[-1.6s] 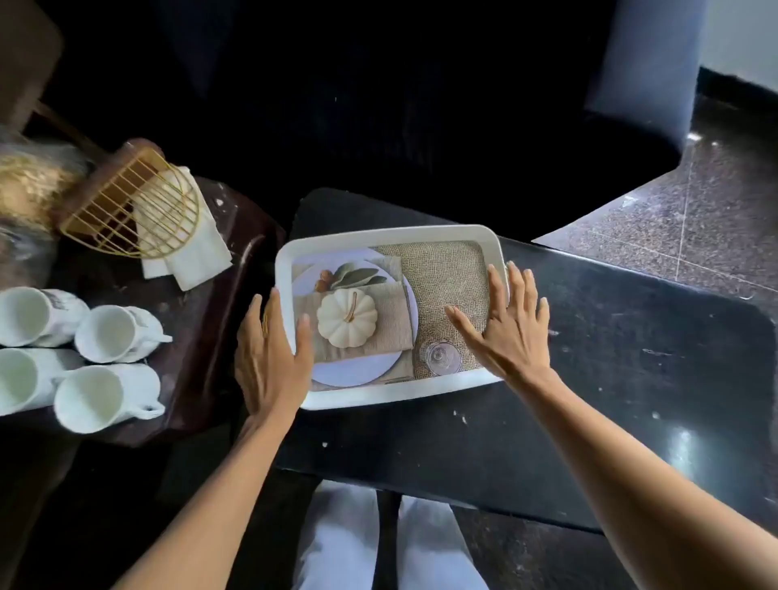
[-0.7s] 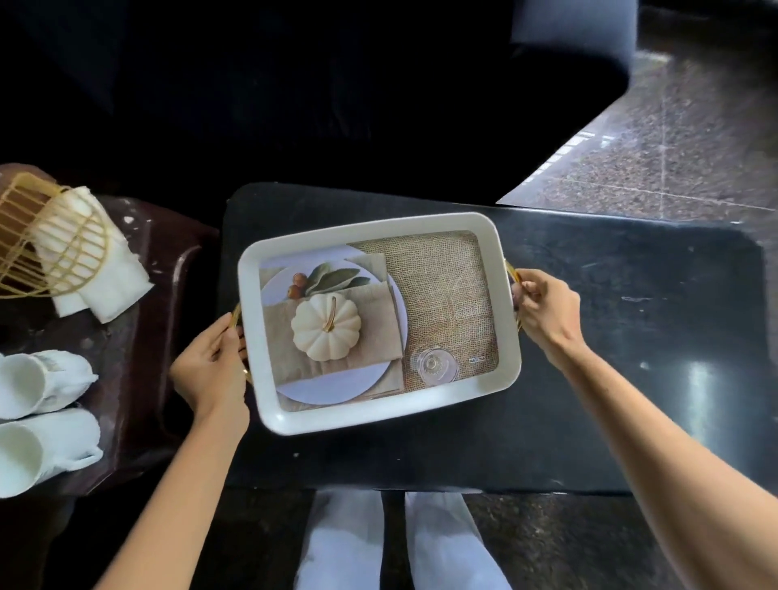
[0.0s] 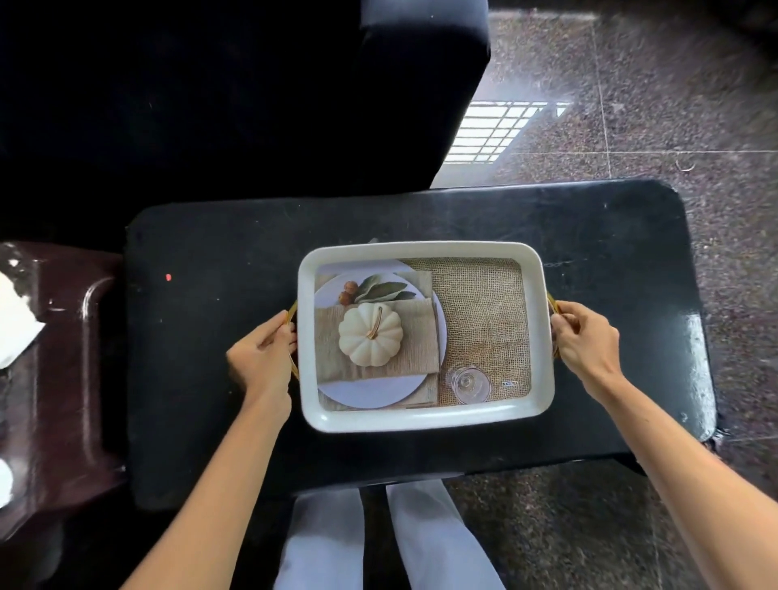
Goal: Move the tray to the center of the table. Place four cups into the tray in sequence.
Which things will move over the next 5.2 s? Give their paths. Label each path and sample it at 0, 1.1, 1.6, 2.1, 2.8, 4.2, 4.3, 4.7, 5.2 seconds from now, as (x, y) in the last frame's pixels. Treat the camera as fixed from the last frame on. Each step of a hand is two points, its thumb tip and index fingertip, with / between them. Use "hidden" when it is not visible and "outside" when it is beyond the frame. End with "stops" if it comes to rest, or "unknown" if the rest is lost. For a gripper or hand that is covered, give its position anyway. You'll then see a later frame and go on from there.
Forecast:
white tray with gold handles: (425, 336) (452, 322) stops
white cup: outside outside outside outside outside (349, 394) stops
left hand: (287, 326)/(280, 311) (216, 380)/(204, 361) outside outside outside (318, 397)/(324, 390) (320, 399)/(325, 391) (317, 395)/(324, 390) (94, 473)/(108, 452)
right hand: (558, 315)/(549, 306) (489, 288)/(495, 280) (102, 429)/(97, 414) outside (14, 511)/(24, 501) (384, 402)/(381, 391) (386, 399)/(382, 387) (381, 405)/(380, 384) (259, 419)/(244, 384)

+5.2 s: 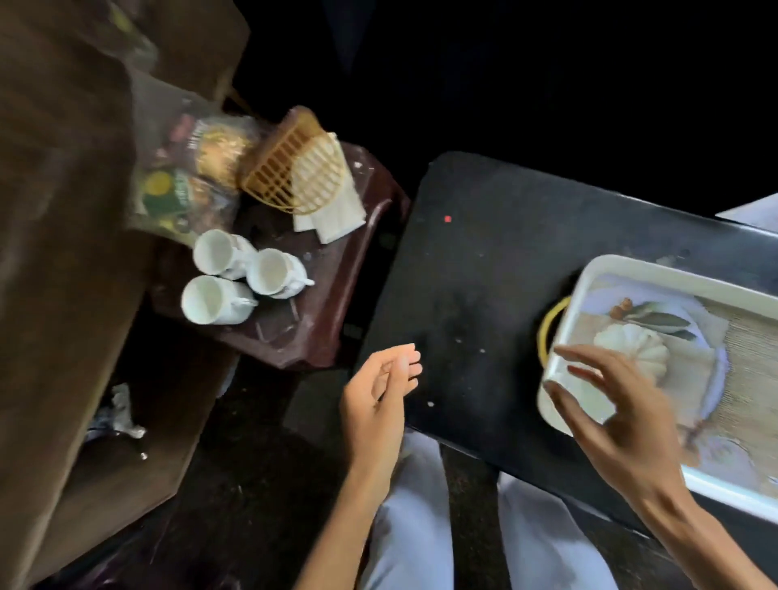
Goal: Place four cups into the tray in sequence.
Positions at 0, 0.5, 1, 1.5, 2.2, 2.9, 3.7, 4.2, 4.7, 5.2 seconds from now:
white cup: (277, 274) (277, 274) (277, 274) (281, 274) (462, 337) (702, 435) (672, 439) (661, 435) (652, 436) (652, 436)
left hand: (397, 360)/(415, 350) (231, 302)/(239, 288) (223, 280)/(232, 263) (213, 276)/(232, 259) (418, 324)/(441, 313) (652, 410)/(682, 409) (629, 407)/(664, 412) (620, 401)/(638, 398) (501, 379)/(528, 358) (175, 331)/(201, 314)
right hand: (549, 387)/(557, 351) (321, 295)/(325, 274) (299, 286)/(301, 274) (303, 285)/(303, 279) (491, 364)/(494, 351) (726, 464)/(742, 452) (705, 465)/(713, 453) (691, 461)/(700, 449) (666, 435)/(677, 413) (367, 332)/(368, 316)

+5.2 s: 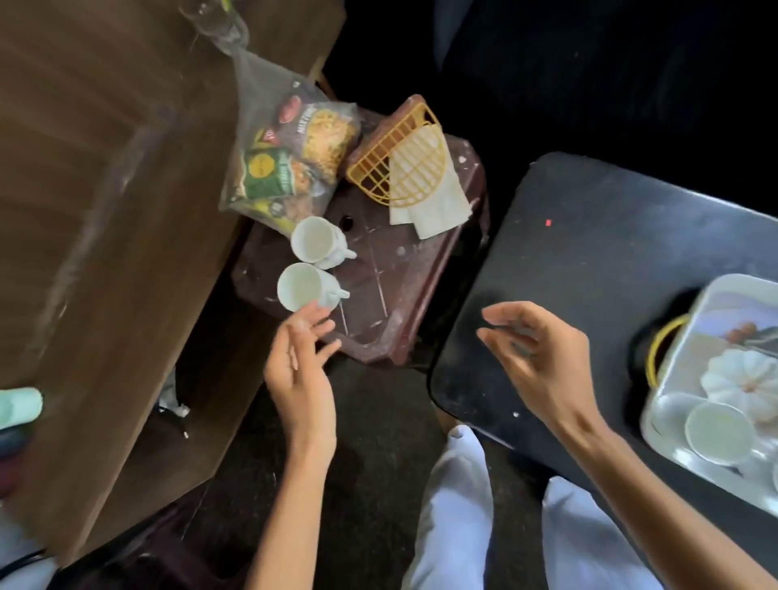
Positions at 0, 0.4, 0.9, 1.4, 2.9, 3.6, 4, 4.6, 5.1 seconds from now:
white cup: (308, 288) (308, 288) (314, 294) (380, 317) (718, 370) stops
left hand: (294, 319)/(318, 303) (255, 289)/(269, 277) (261, 291)/(282, 280) (322, 312)/(349, 301) (701, 362)/(711, 357) (698, 365)/(710, 359) (647, 344)/(670, 343) (329, 295)/(344, 283) (268, 255)/(275, 243)
right hand: (484, 336)/(487, 319) (356, 301)/(357, 281) (335, 298)/(337, 289) (414, 319)/(411, 310) (775, 393)/(772, 385) (770, 397)/(767, 386) outside (494, 306)/(497, 287) (346, 264)/(348, 242)

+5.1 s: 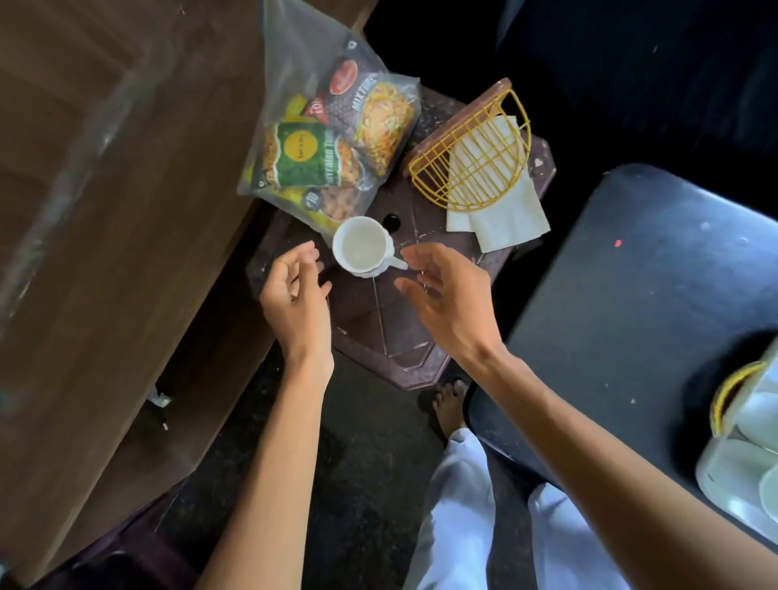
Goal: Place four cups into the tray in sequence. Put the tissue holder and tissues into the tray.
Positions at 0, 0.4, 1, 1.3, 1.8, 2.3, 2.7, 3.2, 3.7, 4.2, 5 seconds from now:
white cup: (363, 247) (364, 247) (500, 296) (624, 339) outside outside outside outside outside stops
gold wire tissue holder with wooden base: (469, 148) (469, 148) (469, 148) (469, 148) (469, 148) (469, 148) (469, 148) (469, 148) (469, 148) (469, 148) (480, 128)
left hand: (304, 259)/(312, 245) (318, 242)/(338, 232) (454, 294)/(476, 280) (582, 334)/(607, 322) outside outside outside outside outside (521, 244)/(513, 205) (510, 179)/(489, 81)
right hand: (401, 279)/(404, 252) (394, 267)/(392, 257) (541, 319)/(547, 315) (679, 372)/(698, 369) outside outside outside outside unknown

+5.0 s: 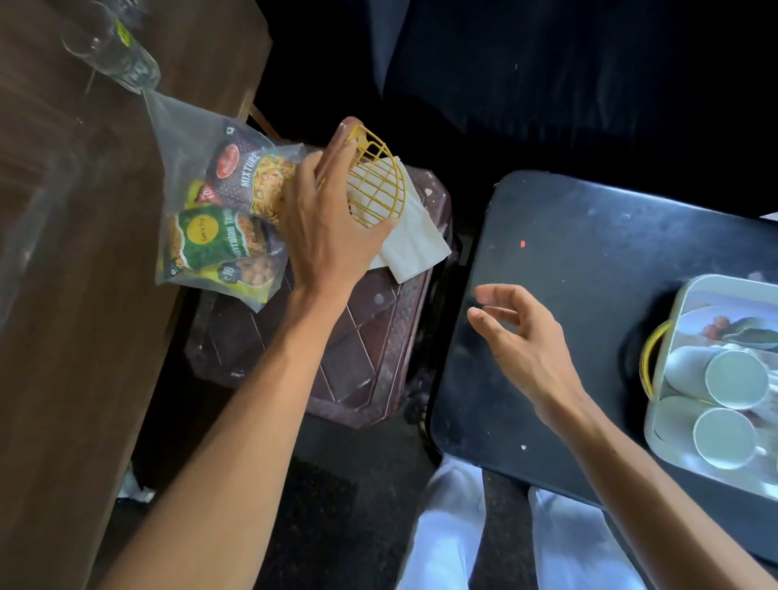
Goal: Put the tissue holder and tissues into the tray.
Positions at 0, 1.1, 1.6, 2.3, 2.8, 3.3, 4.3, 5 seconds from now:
gold wire tissue holder with wooden base: (362, 176) (665, 366) outside outside outside outside stops
white paper tissues: (404, 224) (404, 224) (404, 224) (404, 224) (404, 224) (404, 224) (404, 224) (386, 211)
left hand: (395, 217)/(350, 141) (763, 410)/(682, 352) outside outside outside outside (351, 232)/(350, 223) (365, 221)/(346, 208)
right hand: (476, 306)/(477, 291) (766, 400)/(761, 375) outside outside outside outside (443, 241)/(450, 228) (428, 236)/(428, 219)

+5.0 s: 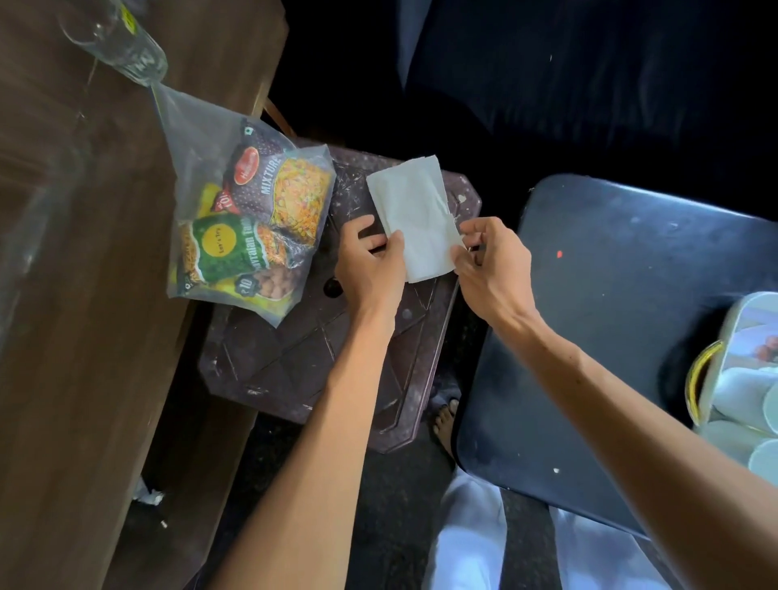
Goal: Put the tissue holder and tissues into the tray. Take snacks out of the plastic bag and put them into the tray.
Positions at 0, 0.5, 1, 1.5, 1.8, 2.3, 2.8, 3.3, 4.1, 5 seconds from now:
white paper tissues: (416, 219) (461, 237) (645, 332) outside outside outside outside hidden hidden hidden
clear plastic bag of snacks: (247, 207) (247, 207) (247, 207) (247, 207) (247, 207) (247, 207) (247, 207) (247, 207) (247, 207) (319, 187)
left hand: (393, 230)/(372, 216) (442, 262)/(434, 246) (606, 290)/(596, 253) outside outside outside outside (771, 388)/outside (238, 286)/(157, 240) (238, 280)/(226, 289)
right hand: (463, 248)/(462, 229) (499, 256)/(503, 242) (707, 357)/(716, 336) outside outside outside outside outside (465, 373)/(466, 321) (404, 327)/(415, 283)

